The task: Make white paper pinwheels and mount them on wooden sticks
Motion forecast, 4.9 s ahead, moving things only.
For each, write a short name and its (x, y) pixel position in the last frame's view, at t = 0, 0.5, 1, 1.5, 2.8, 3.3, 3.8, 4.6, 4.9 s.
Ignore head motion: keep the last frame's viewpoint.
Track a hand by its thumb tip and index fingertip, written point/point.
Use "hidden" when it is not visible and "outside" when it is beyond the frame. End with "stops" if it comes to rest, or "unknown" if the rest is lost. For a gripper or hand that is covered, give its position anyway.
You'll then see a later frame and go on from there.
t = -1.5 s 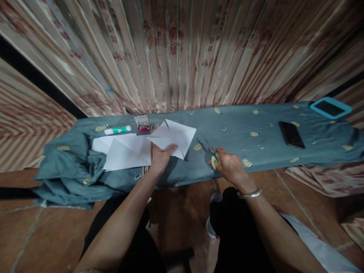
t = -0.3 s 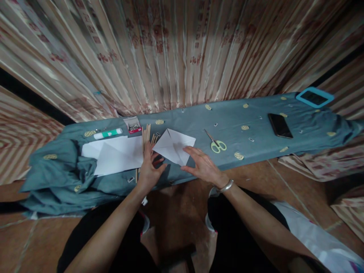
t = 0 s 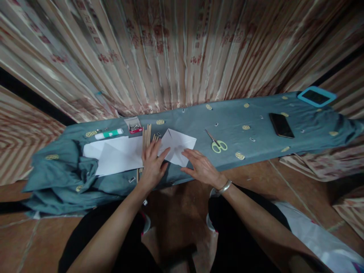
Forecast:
white paper pinwheel: (177, 147) (178, 145) (174, 148) (171, 147) (166, 150) (166, 148) (167, 143) stops
green and white glue stick: (111, 133) (111, 133) (111, 133) (111, 133) (111, 133) (113, 134) (122, 125) (179, 152) (187, 144)
white glue stick cap: (99, 136) (99, 136) (99, 136) (99, 136) (99, 136) hidden hidden (171, 161) (168, 163)
left hand: (165, 161)/(169, 149) (173, 162)/(178, 159) (171, 172)/(176, 167) (173, 172)/(176, 168) (118, 168)/(124, 165) (111, 137)/(112, 128) (123, 131)/(123, 124) (177, 159)/(182, 159) (173, 161)/(176, 156)
right hand: (182, 169)/(181, 154) (185, 170)/(182, 154) (186, 166)/(183, 166) (181, 164)/(180, 165) (177, 167)/(178, 165) (177, 164)/(178, 164) (177, 155)/(175, 153) (182, 149)/(178, 147) (190, 137)/(187, 141)

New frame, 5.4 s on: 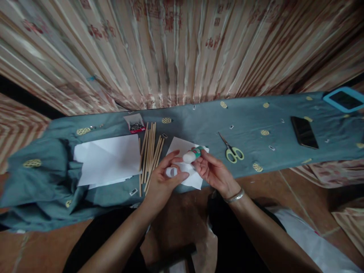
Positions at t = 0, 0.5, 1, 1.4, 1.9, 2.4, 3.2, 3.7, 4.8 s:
green and white glue stick: (195, 154) (191, 155) (190, 157) (194, 159) (204, 148) (198, 149) (194, 150) (191, 152) (192, 157)
white glue stick cap: (172, 172) (175, 154) (174, 156) (173, 171) hidden hidden hidden hidden hidden
left hand: (189, 174)/(181, 152) (180, 157)/(182, 150) (181, 161)/(183, 153) (190, 171)/(185, 151) (182, 180)/(193, 172) (188, 182)/(194, 175) (190, 183)/(195, 176) stops
right hand: (198, 150)/(198, 150) (203, 151)/(192, 158) (201, 151)/(189, 168) (201, 151)/(197, 154) (199, 148)/(200, 150) (191, 153)/(196, 154) (186, 155)/(192, 154) (183, 158)/(189, 157) (187, 163)/(188, 159)

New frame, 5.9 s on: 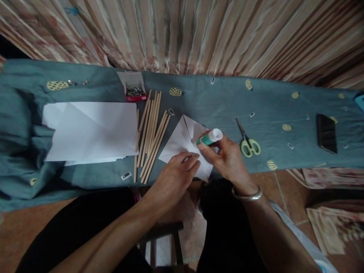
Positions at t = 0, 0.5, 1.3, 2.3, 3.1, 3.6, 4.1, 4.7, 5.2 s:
white paper pinwheel: (189, 146) (189, 147) (188, 147) (198, 143) stops
green and white glue stick: (208, 139) (206, 138) (202, 141) (240, 128) (215, 148) (213, 148) (211, 148) (132, 109) (136, 110)
white glue stick cap: hidden hidden hidden hidden (198, 156) (197, 157) (197, 156) (116, 117) (127, 121)
left hand: (196, 174)/(201, 165) (196, 174)/(202, 166) (197, 174)/(203, 168) (191, 161)/(202, 146) (193, 162)/(198, 136) (193, 162)/(197, 137) (201, 157)/(202, 146) (125, 119)/(124, 109) (138, 123)/(126, 102)
right hand: (199, 146)/(201, 141) (197, 145)/(200, 140) (194, 148)/(195, 144) (241, 126)/(234, 129) (217, 148)/(213, 147) (213, 150)/(210, 147) (211, 151)/(208, 149) (220, 144)/(212, 139) (218, 148)/(212, 143)

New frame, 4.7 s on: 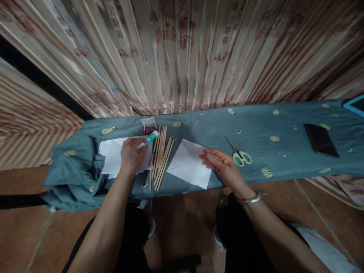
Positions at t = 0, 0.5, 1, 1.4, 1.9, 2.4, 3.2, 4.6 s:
white glue stick cap: (140, 145) (147, 146) (153, 145) stops
left hand: (146, 145)/(145, 139) (153, 148)/(146, 135) (194, 185)/(198, 177) (192, 179)/(196, 176) (191, 174)/(195, 166) (190, 174)/(195, 169) (190, 173)/(193, 169) (190, 176)/(194, 172)
right hand: (207, 155)/(203, 153) (207, 158)/(205, 156) (211, 175)/(199, 169) (207, 177)/(201, 168) (198, 167)/(197, 167) (198, 166)/(198, 166) (201, 167)/(193, 163) (210, 154)/(210, 144)

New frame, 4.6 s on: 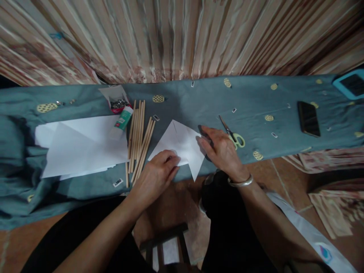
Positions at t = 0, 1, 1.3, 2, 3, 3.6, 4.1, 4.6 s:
white paper pinwheel: (181, 147) (188, 149) (187, 149) (185, 148) (184, 148) (184, 148) (187, 149) (190, 149)
left hand: (176, 167)/(181, 162) (184, 175)/(189, 171) (184, 174)/(188, 171) (184, 176)/(191, 169) (186, 175)/(190, 168) (184, 176)/(189, 169) (184, 175)/(189, 170) (171, 160)/(178, 157)
right hand: (200, 139)/(200, 127) (212, 158)/(201, 153) (202, 165)/(198, 164) (190, 156)/(190, 157) (190, 156)/(185, 154) (189, 164)/(180, 155) (203, 148)/(191, 137) (210, 146)/(208, 141)

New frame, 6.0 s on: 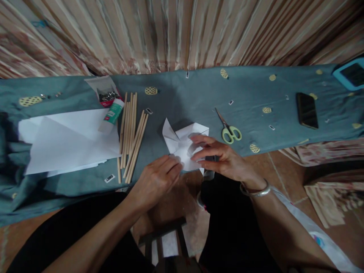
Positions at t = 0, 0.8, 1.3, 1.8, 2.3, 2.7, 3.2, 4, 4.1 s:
left hand: (179, 170)/(183, 170) (179, 170)/(186, 164) (179, 170)/(185, 163) (180, 170)/(185, 163) (180, 170)/(185, 164) (179, 169)/(184, 164) (181, 169)/(185, 165) (179, 167)/(184, 164) (178, 165)/(183, 161)
right hand: (198, 164)/(192, 162) (191, 154)/(190, 154) (191, 154)/(189, 154) (191, 154)/(187, 153) (191, 154)/(182, 148) (192, 155)/(181, 148) (190, 161)/(178, 148) (203, 134)/(201, 116) (205, 134)/(204, 117)

